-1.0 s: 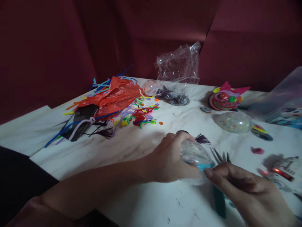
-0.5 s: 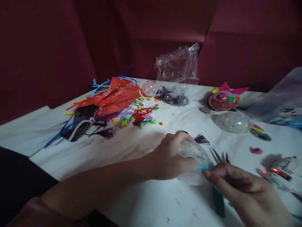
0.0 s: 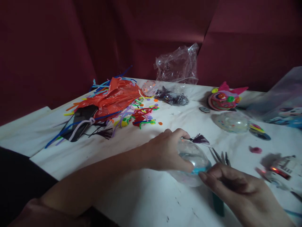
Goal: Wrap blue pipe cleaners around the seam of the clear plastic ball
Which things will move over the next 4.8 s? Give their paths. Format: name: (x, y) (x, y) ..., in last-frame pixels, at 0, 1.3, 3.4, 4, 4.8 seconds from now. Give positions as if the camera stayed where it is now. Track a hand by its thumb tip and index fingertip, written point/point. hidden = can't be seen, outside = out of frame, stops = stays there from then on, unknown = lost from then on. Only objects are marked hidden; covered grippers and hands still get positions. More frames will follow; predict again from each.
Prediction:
left hand: (197, 172)/(190, 141) (198, 179)/(191, 138) (193, 174)/(192, 145) unknown
right hand: (201, 171)/(208, 185) (201, 175)/(204, 193) stops

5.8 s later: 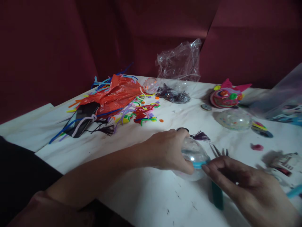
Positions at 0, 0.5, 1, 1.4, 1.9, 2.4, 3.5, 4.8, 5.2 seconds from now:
left hand: (193, 170)/(192, 143) (193, 171)/(191, 141) (191, 169)/(191, 143) (193, 169)/(193, 145) (189, 168)/(193, 151) (188, 168)/(193, 147) (188, 170)/(191, 143) (191, 172)/(194, 149) (190, 171)/(192, 141)
right hand: (207, 169)/(206, 178) (207, 166)/(210, 177) (204, 164)/(200, 150) (202, 162)/(200, 148) (202, 162)/(199, 149) (203, 163)/(200, 150) (200, 162)/(198, 149) (196, 161)/(204, 150) (198, 165)/(199, 147)

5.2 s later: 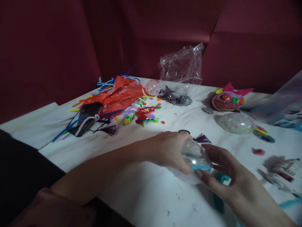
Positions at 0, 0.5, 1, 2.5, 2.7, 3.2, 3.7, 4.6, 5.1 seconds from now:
clear plastic ball: (193, 162) (192, 162) (193, 162) (187, 159) (186, 158) (183, 157) stops
light blue pipe cleaner: (202, 168) (202, 168) (203, 168) (200, 165) (199, 163) (196, 161) stops
left hand: (191, 173)/(194, 143) (195, 172)/(194, 150) (194, 173)/(195, 147) (185, 168)/(190, 144) (182, 166)/(189, 143) (180, 164)/(187, 141) (183, 162)/(188, 141) (194, 166)/(186, 143) (193, 167)/(190, 137)
right hand: (200, 167)/(201, 149) (198, 166)/(204, 152) (201, 164)/(201, 148) (202, 162)/(206, 171) (203, 163)/(206, 171) (198, 160)/(205, 168) (199, 162)/(207, 171) (198, 163)/(204, 170) (196, 161)/(202, 169)

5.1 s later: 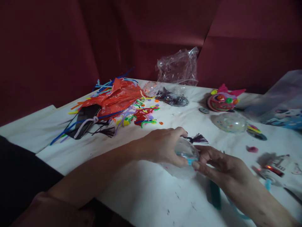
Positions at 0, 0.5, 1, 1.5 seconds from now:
left hand: (191, 166)/(187, 137) (187, 164)/(185, 137) (185, 165)/(184, 140) (189, 161)/(184, 145)
right hand: (193, 159)/(199, 167) (199, 160)/(201, 167) (195, 162)/(195, 172) (193, 162)/(196, 173)

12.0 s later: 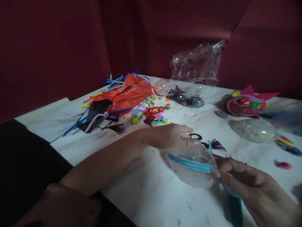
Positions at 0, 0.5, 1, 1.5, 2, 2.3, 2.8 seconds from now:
light blue pipe cleaner: (209, 169) (212, 167) (204, 173) (208, 170) (211, 169) (206, 170) (206, 170)
left hand: (202, 149)/(196, 144) (216, 177)/(200, 137) (216, 173)/(199, 138) (206, 180)/(202, 139) (211, 179)/(201, 139) (204, 177)/(201, 141) (204, 178)/(200, 142)
right hand: (213, 167)/(218, 177) (207, 156)/(220, 175) (210, 172)/(214, 183) (209, 174)/(215, 184) (208, 171)/(213, 181) (209, 172)/(214, 182) (212, 163)/(219, 180)

